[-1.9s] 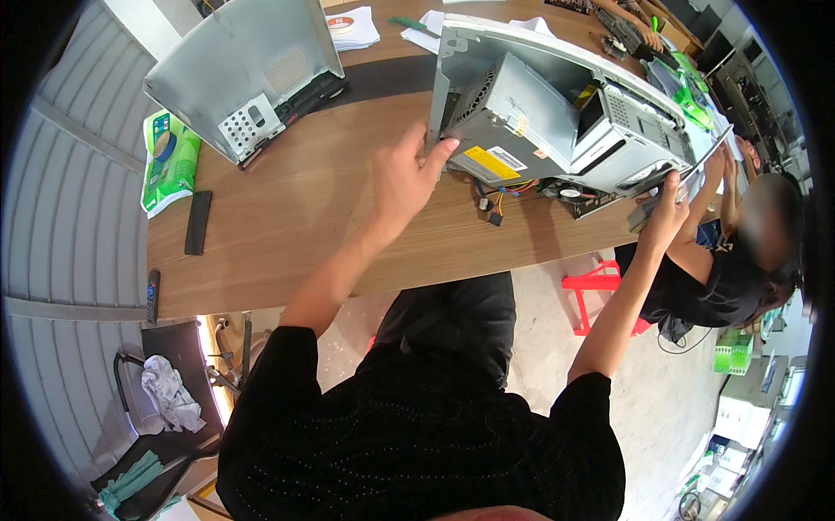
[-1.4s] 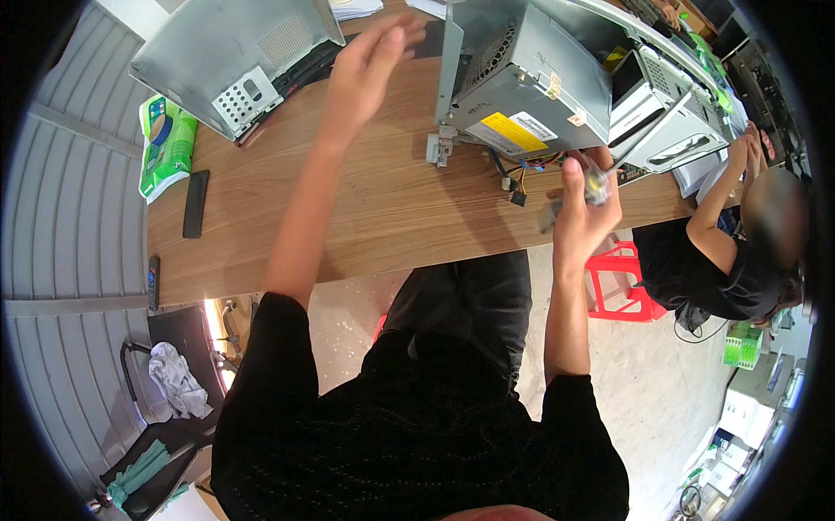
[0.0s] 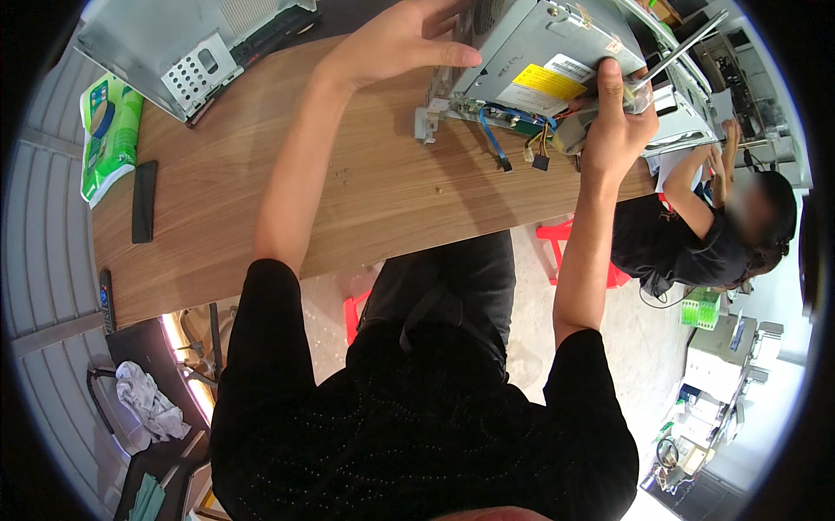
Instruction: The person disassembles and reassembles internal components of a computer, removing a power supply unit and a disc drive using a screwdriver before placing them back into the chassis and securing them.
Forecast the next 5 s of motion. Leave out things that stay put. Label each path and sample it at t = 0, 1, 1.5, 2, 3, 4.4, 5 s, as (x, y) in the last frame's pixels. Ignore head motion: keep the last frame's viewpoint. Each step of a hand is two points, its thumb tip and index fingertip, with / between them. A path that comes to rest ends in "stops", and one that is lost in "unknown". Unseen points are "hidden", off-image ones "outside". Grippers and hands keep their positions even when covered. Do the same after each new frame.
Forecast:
open computer chassis with power supply: (574, 72) (594, 71) (579, 58) (557, 52) (557, 78) (592, 109) (578, 103)
long screwdriver with plastic-wrapped handle: (633, 94) (621, 93) (597, 112) (594, 106) (587, 110) hidden hidden
left hand: (475, 69)/outside (518, 75)/outside (487, 68)/outside (487, 98)/outside (471, 100)/outside (513, 133)/(536, 82) (646, 139)/(745, 99)
right hand: (611, 58)/(605, 52) (582, 53)/(599, 50) (564, 81)/(573, 78) (562, 76)/(570, 67) (562, 81)/(564, 76) (620, 105)/(610, 86) (610, 96)/(596, 82)

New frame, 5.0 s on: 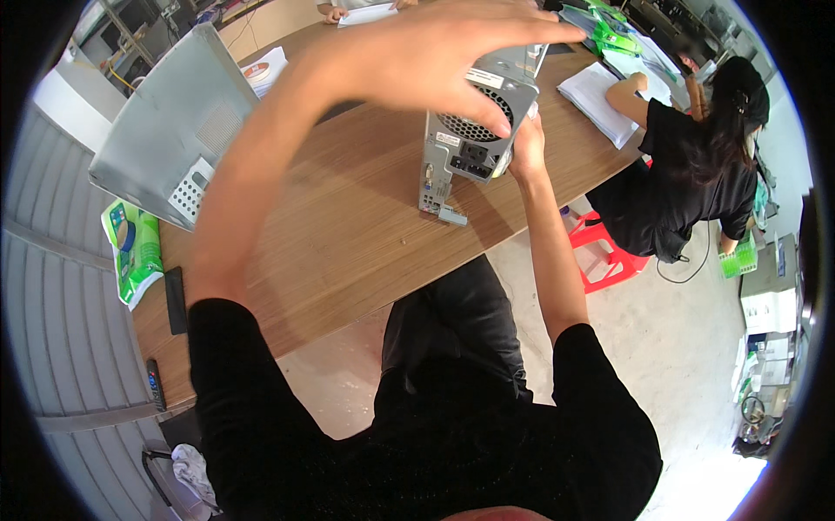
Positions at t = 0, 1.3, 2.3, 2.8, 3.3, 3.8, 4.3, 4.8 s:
open computer chassis with power supply: (480, 117) (455, 115) (438, 139) (434, 157) (437, 184) stops
long screwdriver with plastic-wrapped handle: hidden (485, 175) (478, 132) (462, 156) (491, 189) (487, 306) (469, 312) (465, 311)
left hand: (505, 121)/(573, 8) (465, 112)/(515, 64) (363, 166)/(347, 125) (372, 194)/(365, 155) (378, 203)/(367, 161) (388, 255)/(383, 236) (404, 249)/(404, 248) (403, 253)/(409, 252)
right hand: (515, 94)/(500, 88) (487, 143)/(462, 146) (446, 150)/(453, 130) (447, 179)/(446, 151) (465, 179)/(473, 153) (466, 314)/(470, 295) (460, 323)/(459, 303) (458, 321)/(458, 299)

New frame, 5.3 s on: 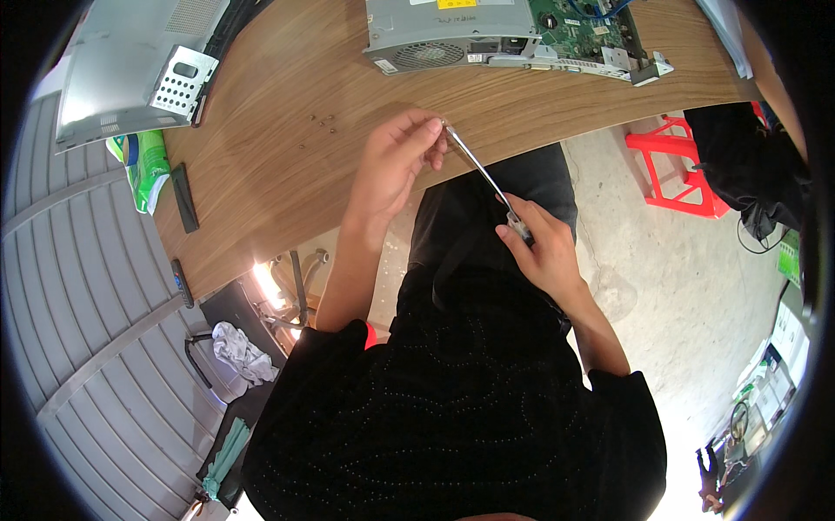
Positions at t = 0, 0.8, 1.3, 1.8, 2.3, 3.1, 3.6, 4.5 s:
long screwdriver with plastic-wrapped handle: (514, 219) (514, 213) (510, 223) (508, 197) (502, 190) (493, 188) (500, 186) (498, 192)
small screw: (444, 122) (446, 128) (454, 120) (486, 74) (484, 65) (487, 63) (484, 62) (486, 72)
left hand: (433, 123)/(445, 124) (443, 127)/(449, 125) (446, 119)/(457, 120) (487, 87)/(487, 81) (488, 85)/(482, 70) (492, 161)/(478, 172) (506, 163)/(487, 178) outside
right hand: (502, 227)/(506, 197) (505, 224)/(509, 189) (497, 233)/(496, 200) (504, 187)/(483, 180) (503, 175)/(478, 174) (501, 164)/(478, 191) (518, 207)/(492, 206) (519, 254)/(483, 246)

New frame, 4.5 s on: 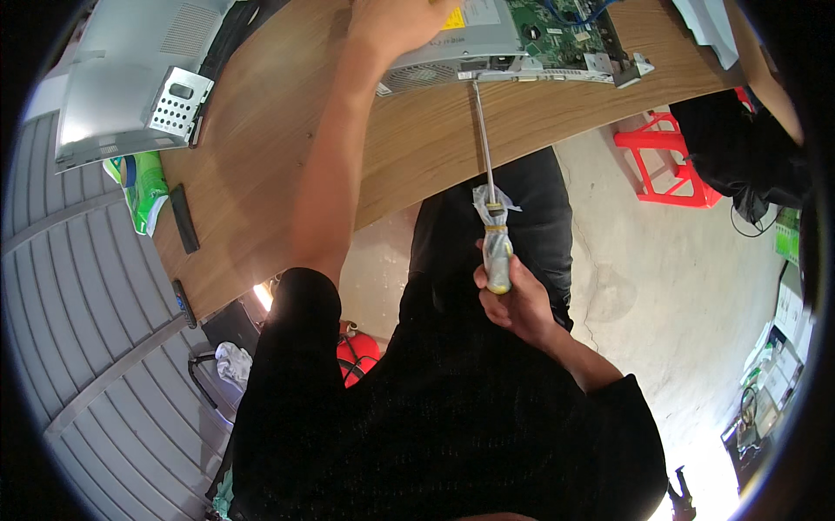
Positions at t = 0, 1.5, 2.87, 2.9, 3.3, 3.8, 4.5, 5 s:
long screwdriver with plastic-wrapped handle: (492, 195) (587, 194) (593, 196) (594, 197) (595, 194) (589, 197) stops
left hand: outside (522, 62)/outside stops
right hand: (516, 254)/(481, 248) (595, 242)/(613, 230) (632, 245)/(602, 245) (630, 243)/(599, 244) (629, 245)/(608, 239) (623, 240)/(587, 258) (596, 251)/(607, 236) (591, 255)/(600, 234)

